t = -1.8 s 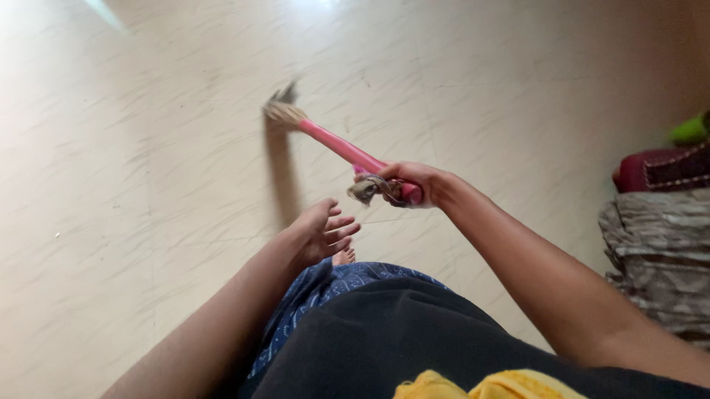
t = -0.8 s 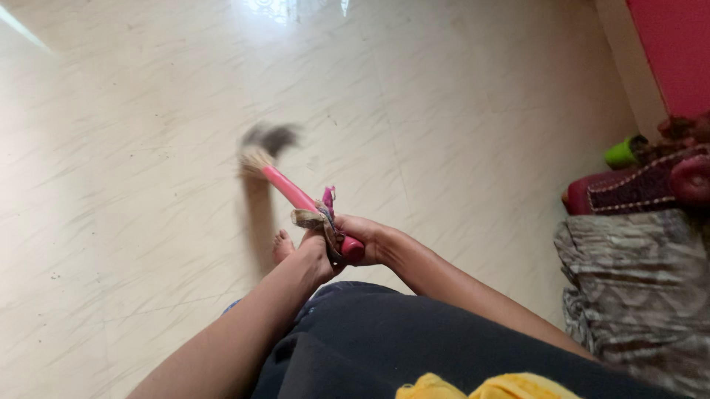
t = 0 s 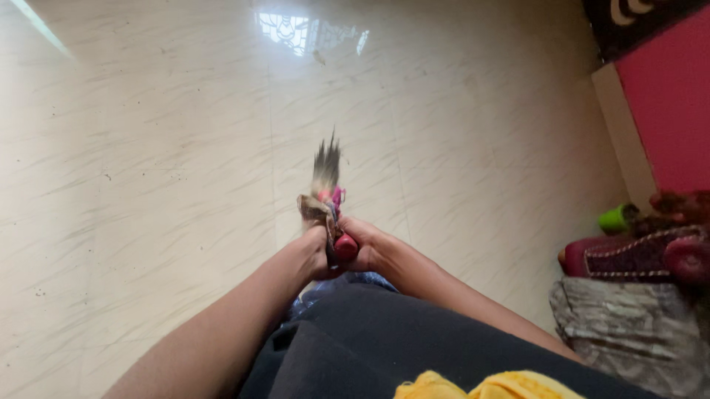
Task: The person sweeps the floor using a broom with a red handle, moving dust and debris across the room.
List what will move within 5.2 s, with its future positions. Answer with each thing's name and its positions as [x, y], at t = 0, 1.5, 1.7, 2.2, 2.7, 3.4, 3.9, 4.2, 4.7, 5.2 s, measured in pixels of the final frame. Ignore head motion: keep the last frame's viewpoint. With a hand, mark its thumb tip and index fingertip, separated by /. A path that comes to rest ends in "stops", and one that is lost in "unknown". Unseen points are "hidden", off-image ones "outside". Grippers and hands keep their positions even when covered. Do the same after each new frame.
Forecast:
grass broom with red handle: [330, 197] [377, 148] [345, 138] [396, 92] [524, 174] [469, 103] [526, 83] [521, 122] [466, 58] [540, 9]
left hand: [335, 221]/[350, 237] [405, 162]/[417, 176] [381, 155]/[395, 170] [444, 149]/[442, 151] [411, 134]/[411, 138] [406, 103]/[407, 108] [425, 66]/[427, 74] [425, 56]/[429, 66] [407, 51]/[410, 58] [440, 36]/[442, 43]
right hand: [323, 212]/[317, 222] [402, 178]/[398, 183] [389, 168]/[392, 174] [449, 138]/[427, 131] [526, 182]/[525, 180] [505, 136]/[485, 129] [551, 126]/[548, 132] [526, 134]/[527, 133] [498, 92]/[487, 96] [580, 44]/[567, 51]

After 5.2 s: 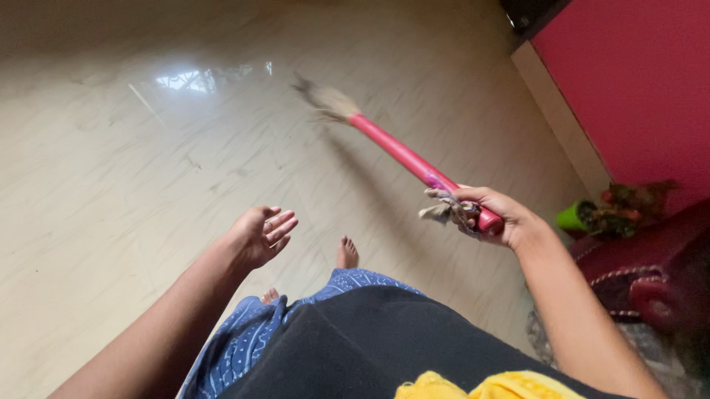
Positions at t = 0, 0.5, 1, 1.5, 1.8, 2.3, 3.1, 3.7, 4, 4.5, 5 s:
grass broom with red handle: [390, 145] [485, 227] [406, 164] [413, 116] [461, 131] [404, 139] [457, 54] [367, 51] [319, 24] outside [422, 16]
left hand: [271, 211]/[281, 209] [293, 178]/[299, 175] [318, 177]/[324, 175] [334, 160]/[340, 158] [344, 156]/[349, 155] [369, 149]/[372, 151] [453, 77]/[455, 98] [412, 86]/[414, 101] [382, 66]/[386, 79] [388, 27]/[388, 33] [389, 9]/[387, 17]
right hand: [454, 193]/[443, 193] [506, 218]/[514, 220] [442, 205]/[434, 194] [473, 157]/[457, 154] [478, 143]/[481, 143] [424, 162]/[424, 165] [445, 80]/[435, 82] [405, 84]/[397, 87] [391, 58]/[374, 50] [454, 12]/[448, 14] [451, 31]/[438, 31]

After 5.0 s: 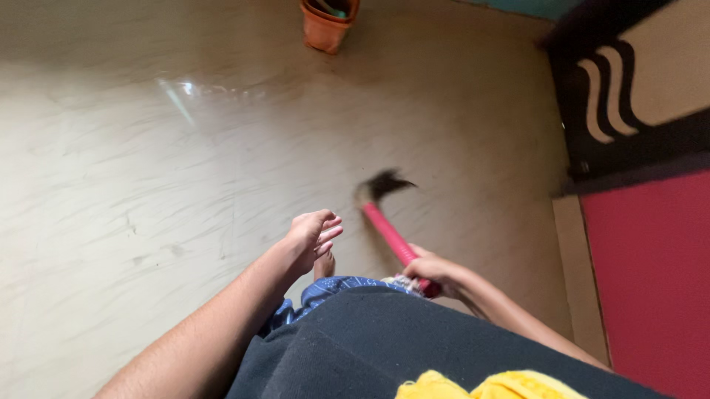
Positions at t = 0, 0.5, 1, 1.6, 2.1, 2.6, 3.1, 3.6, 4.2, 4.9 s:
grass broom with red handle: [383, 225] [302, 161] [333, 134] [186, 132] [156, 64] [141, 131] outside outside [22, 5] outside
left hand: [331, 217]/[333, 216] [312, 199]/[314, 197] [296, 199]/[296, 196] [199, 151]/[202, 147] [148, 159]/[153, 154] [125, 169]/[130, 166] [87, 107]/[106, 112] [48, 77]/[61, 80] [39, 69]/[51, 71] outside
right hand: [403, 273]/[402, 244] [404, 220]/[378, 177] [356, 147]/[356, 147] [273, 147]/[253, 122] [222, 67]/[224, 85] [183, 137]/[173, 132] outside outside outside outside

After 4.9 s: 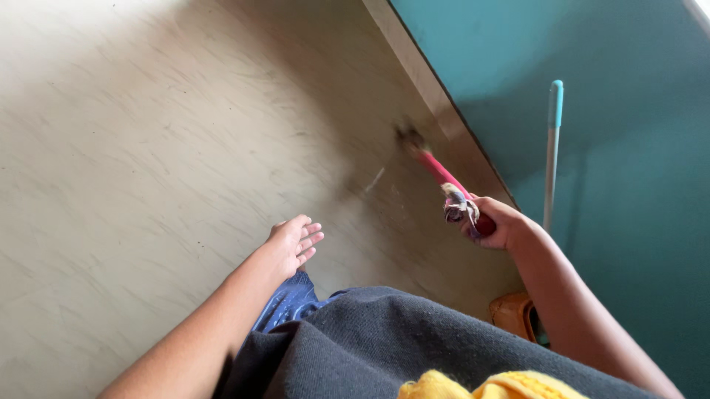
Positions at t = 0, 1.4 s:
grass broom with red handle: [439, 172] [402, 43]
left hand: [307, 222]/[310, 221] [285, 123]/[290, 125]
right hand: [464, 199]/[460, 201] [443, 54]/[441, 58]

